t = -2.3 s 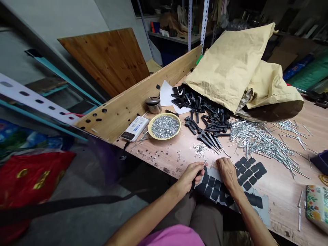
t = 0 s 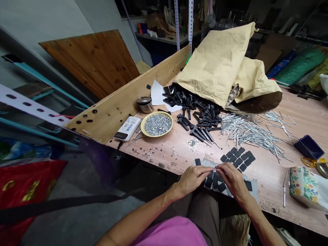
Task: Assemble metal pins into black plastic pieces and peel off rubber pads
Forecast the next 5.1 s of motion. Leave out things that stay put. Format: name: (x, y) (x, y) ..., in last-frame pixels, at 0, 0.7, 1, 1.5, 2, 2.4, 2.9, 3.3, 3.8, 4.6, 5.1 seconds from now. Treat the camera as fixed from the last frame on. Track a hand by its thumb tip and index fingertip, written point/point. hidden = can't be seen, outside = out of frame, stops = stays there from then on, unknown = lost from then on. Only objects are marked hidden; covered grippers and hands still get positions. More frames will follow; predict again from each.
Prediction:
black plastic piece with metal pin: (209, 171) (212, 173) (213, 172) (214, 173) (216, 173) (213, 173) (220, 179) (253, 165) (251, 161) (236, 169) (247, 173)
left hand: (209, 172)/(216, 170) (215, 172)/(218, 174) (213, 173)/(219, 171) (216, 173)/(220, 172) (214, 174)/(221, 172) (219, 171)/(222, 172) (226, 167)/(225, 166) (208, 165)/(205, 156) (194, 165)/(191, 156) stops
right hand: (217, 170)/(213, 170) (220, 171)/(216, 171) (220, 170)/(217, 171) (222, 170)/(220, 172) (224, 172)/(220, 173) (231, 167)/(228, 165) (223, 171)/(219, 174) (253, 161)/(249, 163) (242, 165)/(237, 168) (239, 164)/(236, 168) (246, 170)/(243, 173)

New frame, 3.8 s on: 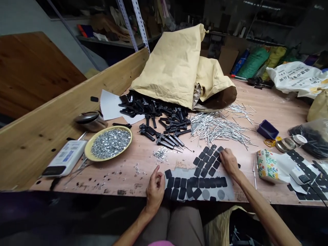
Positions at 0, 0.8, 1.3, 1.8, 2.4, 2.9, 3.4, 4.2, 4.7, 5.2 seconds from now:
black plastic piece with metal pin: (221, 156) (209, 167) (217, 170) hidden hidden hidden hidden hidden hidden hidden
black plastic piece with metal pin: (166, 144) (166, 144) (166, 144) (166, 144) (163, 160) (161, 176) (160, 173) (174, 172) (178, 172) (179, 172)
left hand: (162, 178)/(159, 168) (162, 176)/(161, 168) (162, 176)/(160, 168) (161, 175)/(161, 165) (173, 169)/(181, 159) (161, 168)/(164, 170) (160, 161)/(165, 162) (174, 166)/(180, 162) (176, 171)/(182, 162) (179, 172)/(184, 167)
right hand: (213, 162)/(211, 167) (211, 162)/(209, 166) (215, 168)/(214, 171) (221, 189)/(220, 184) (189, 146)/(193, 151) (177, 153)/(180, 157) (176, 148)/(176, 150) (179, 164)/(177, 162) (183, 168)/(179, 165) (181, 167)/(178, 168)

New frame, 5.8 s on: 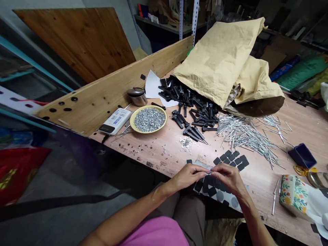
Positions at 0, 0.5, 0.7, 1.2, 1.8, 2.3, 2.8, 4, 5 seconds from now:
black plastic piece with metal pin: (206, 173) (207, 176) (208, 176) (211, 177) (214, 179) (210, 180) (241, 170) (242, 168) (262, 213)
left hand: (208, 174)/(211, 172) (208, 176)/(213, 176) (210, 177)/(214, 177) (210, 178)/(216, 177) (210, 181)/(217, 179) (219, 172)/(216, 168) (209, 165)/(207, 157) (186, 164)/(188, 157) (184, 165)/(185, 156)
right hand: (212, 172)/(210, 173) (214, 175)/(212, 176) (215, 177)/(213, 177) (218, 177)/(216, 178) (221, 176)/(219, 185) (216, 176)/(212, 170) (240, 168)/(235, 164) (241, 164)/(241, 166) (258, 206)/(253, 208)

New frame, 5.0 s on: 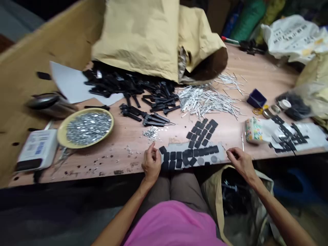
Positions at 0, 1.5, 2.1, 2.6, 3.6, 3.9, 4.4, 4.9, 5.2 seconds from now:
black plastic piece with metal pin: (153, 124) hidden (155, 151) (153, 155) (169, 148) (173, 148) (176, 152) (182, 152) (184, 151)
left hand: (155, 151)/(153, 143) (153, 150)/(158, 139) (153, 146)/(157, 146) (149, 138)/(156, 136) (163, 145)/(171, 138) (167, 151)/(176, 144) (174, 154)/(180, 151) (179, 154)/(185, 151) (179, 153)/(184, 149)
right hand: (227, 151)/(226, 154) (173, 120)/(175, 123) (164, 128)/(163, 129) (168, 121)/(168, 124) (170, 140)/(168, 140) (172, 145)/(171, 144) (177, 152)/(173, 151) (182, 150)/(182, 151) (183, 146)/(186, 152)

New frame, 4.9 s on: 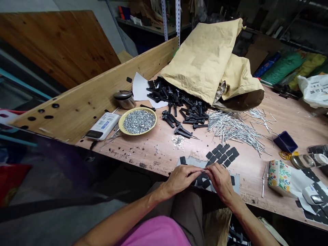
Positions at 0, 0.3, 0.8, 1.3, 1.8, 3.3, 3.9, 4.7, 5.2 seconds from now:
black plastic piece with metal pin: (201, 171) (203, 171) (200, 168) (202, 168) (202, 168) (205, 173) (241, 163) (229, 168) (228, 166)
left hand: (201, 173)/(206, 172) (201, 172)/(205, 170) (205, 168)/(207, 168) (205, 169)/(208, 168) (205, 169)/(208, 169) (211, 160)/(211, 158) (198, 158)/(197, 149) (183, 156)/(178, 146) (183, 156)/(179, 146)
right hand: (206, 170)/(204, 171) (207, 167)/(206, 173) (207, 165)/(200, 163) (208, 166)/(202, 164) (210, 168)/(204, 168) (210, 164)/(209, 162) (240, 157)/(237, 160) (230, 163)/(228, 167) (230, 162)/(229, 166)

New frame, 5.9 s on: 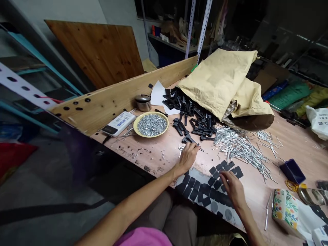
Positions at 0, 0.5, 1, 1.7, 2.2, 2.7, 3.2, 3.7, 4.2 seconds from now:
black plastic piece with metal pin: (188, 142) (189, 142) (192, 150) (210, 178) (215, 186) (214, 193) (224, 223) (217, 208) (216, 207)
left hand: (196, 150)/(201, 149) (201, 146)/(200, 148) (212, 148)/(214, 148) (221, 177)/(222, 179) (224, 188)/(226, 188) (222, 198)/(224, 194) (235, 232)/(231, 225) (224, 213)/(224, 212) (218, 209)/(221, 213)
right hand: (222, 174)/(219, 174) (208, 153)/(206, 154) (217, 151)/(218, 150) (224, 175)/(229, 175) (225, 189)/(227, 187) (224, 195)/(221, 191) (233, 227)/(230, 219) (224, 212)/(223, 209) (224, 211)/(217, 209)

